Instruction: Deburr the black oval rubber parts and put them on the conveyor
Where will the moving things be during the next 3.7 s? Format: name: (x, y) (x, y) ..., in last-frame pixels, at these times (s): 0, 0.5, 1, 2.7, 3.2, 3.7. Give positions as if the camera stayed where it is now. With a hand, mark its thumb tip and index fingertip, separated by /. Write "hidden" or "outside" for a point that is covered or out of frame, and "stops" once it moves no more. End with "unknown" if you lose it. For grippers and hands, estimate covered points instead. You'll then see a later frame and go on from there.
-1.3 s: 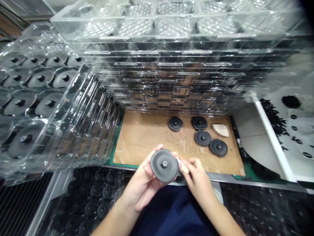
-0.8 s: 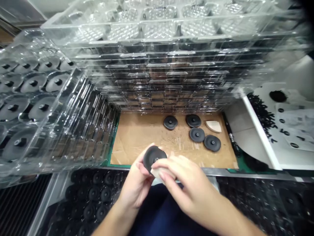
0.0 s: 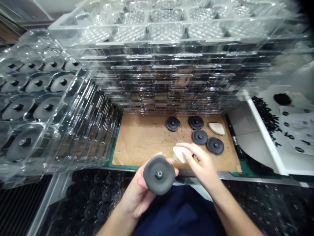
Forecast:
black oval rubber part: (159, 175) (168, 192) (162, 171) hidden (160, 169) (164, 174)
beige wedge-shaped pad: (181, 154) (155, 173) (170, 190) (146, 190) (178, 160) (161, 158)
left hand: (148, 179)/(163, 156) (161, 179)/(175, 168) (157, 183)/(158, 151) unknown
right hand: (181, 153)/(174, 149) (181, 177)/(163, 176) (180, 195)/(164, 182) (163, 182)/(147, 183) (175, 159)/(170, 159) (165, 171)/(153, 161)

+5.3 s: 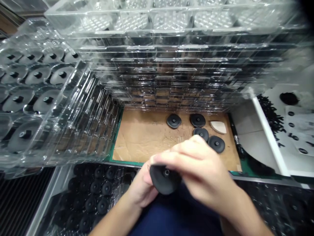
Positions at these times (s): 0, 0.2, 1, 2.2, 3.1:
black oval rubber part: (166, 177) (163, 173) (152, 159) (153, 180) (155, 176)
beige wedge-shaped pad: (153, 161) (141, 182) (157, 180) (165, 151) (162, 155)
right hand: (171, 169)/(152, 172) (163, 175)/(146, 173) (156, 176)/(145, 167) (164, 148)/(164, 146) (178, 181)/(172, 168)

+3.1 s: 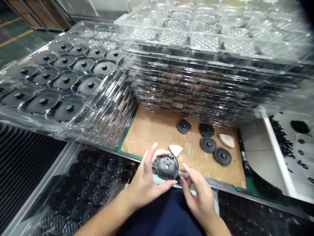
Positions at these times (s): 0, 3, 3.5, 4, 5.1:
black oval rubber part: (167, 167) hidden hidden (219, 215) (161, 146)

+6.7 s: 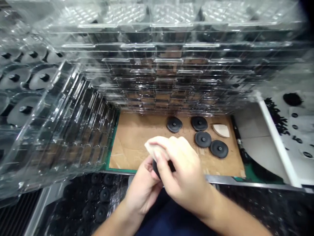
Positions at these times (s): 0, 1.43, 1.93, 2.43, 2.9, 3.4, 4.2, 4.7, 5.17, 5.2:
black oval rubber part: (161, 167) (152, 155) (156, 159) (151, 168) (160, 172) (157, 164) (153, 156) (152, 157) (153, 174) (151, 174)
beige wedge-shaped pad: (155, 150) (174, 153) (170, 153) (158, 188) (172, 175) (175, 166) (177, 160) (150, 171) (145, 152) (143, 152)
left hand: (164, 168)/(162, 151) (143, 157)/(147, 140) (151, 165)/(153, 147) (155, 178)/(152, 151) (157, 183)/(160, 152) unknown
right hand: (163, 169)/(151, 160) (173, 155)/(172, 148) (172, 158)/(165, 150) (152, 176)/(141, 176) (175, 174)/(164, 170) (158, 175)/(142, 182) (175, 164)/(174, 155) (151, 163)/(140, 160) (147, 163)/(135, 156) (147, 167)/(135, 158)

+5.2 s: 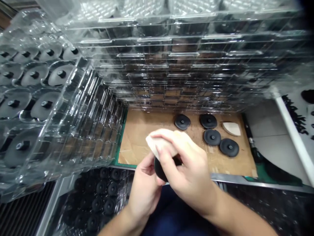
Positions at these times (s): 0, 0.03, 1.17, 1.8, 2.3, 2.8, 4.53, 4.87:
black oval rubber part: (165, 167) (163, 167) hidden hidden (158, 161) (159, 156) (167, 208) outside
beige wedge-shaped pad: (159, 146) (157, 145) (164, 173) (156, 204) (165, 155) (179, 148) outside (160, 235)
right hand: (162, 156)/(150, 148) (162, 159)/(149, 151) (187, 172)/(170, 170) (171, 210)/(153, 224) (172, 159)/(160, 148) (179, 154)/(171, 141) outside unknown

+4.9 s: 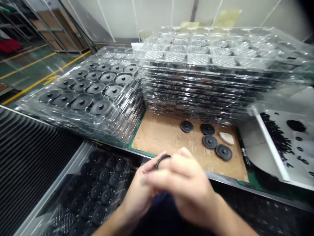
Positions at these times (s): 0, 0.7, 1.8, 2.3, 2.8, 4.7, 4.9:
black oval rubber part: (163, 161) (164, 146) (166, 131) (172, 136) (174, 144) (176, 138) (174, 139)
beige wedge-shaped pad: (169, 152) (180, 147) (166, 126) (187, 136) (170, 127) (188, 128) hidden
left hand: (165, 180)/(166, 155) (158, 147)/(162, 138) (164, 132)/(172, 130) (165, 133)/(177, 131) (167, 137)/(173, 133) (169, 136)/(180, 133) (167, 136)/(177, 134)
right hand: (172, 165)/(155, 168) (181, 147)/(175, 143) (172, 122)/(163, 129) (186, 138)/(181, 136) (182, 131)/(171, 133) (188, 131)/(181, 128) (182, 146)/(177, 147)

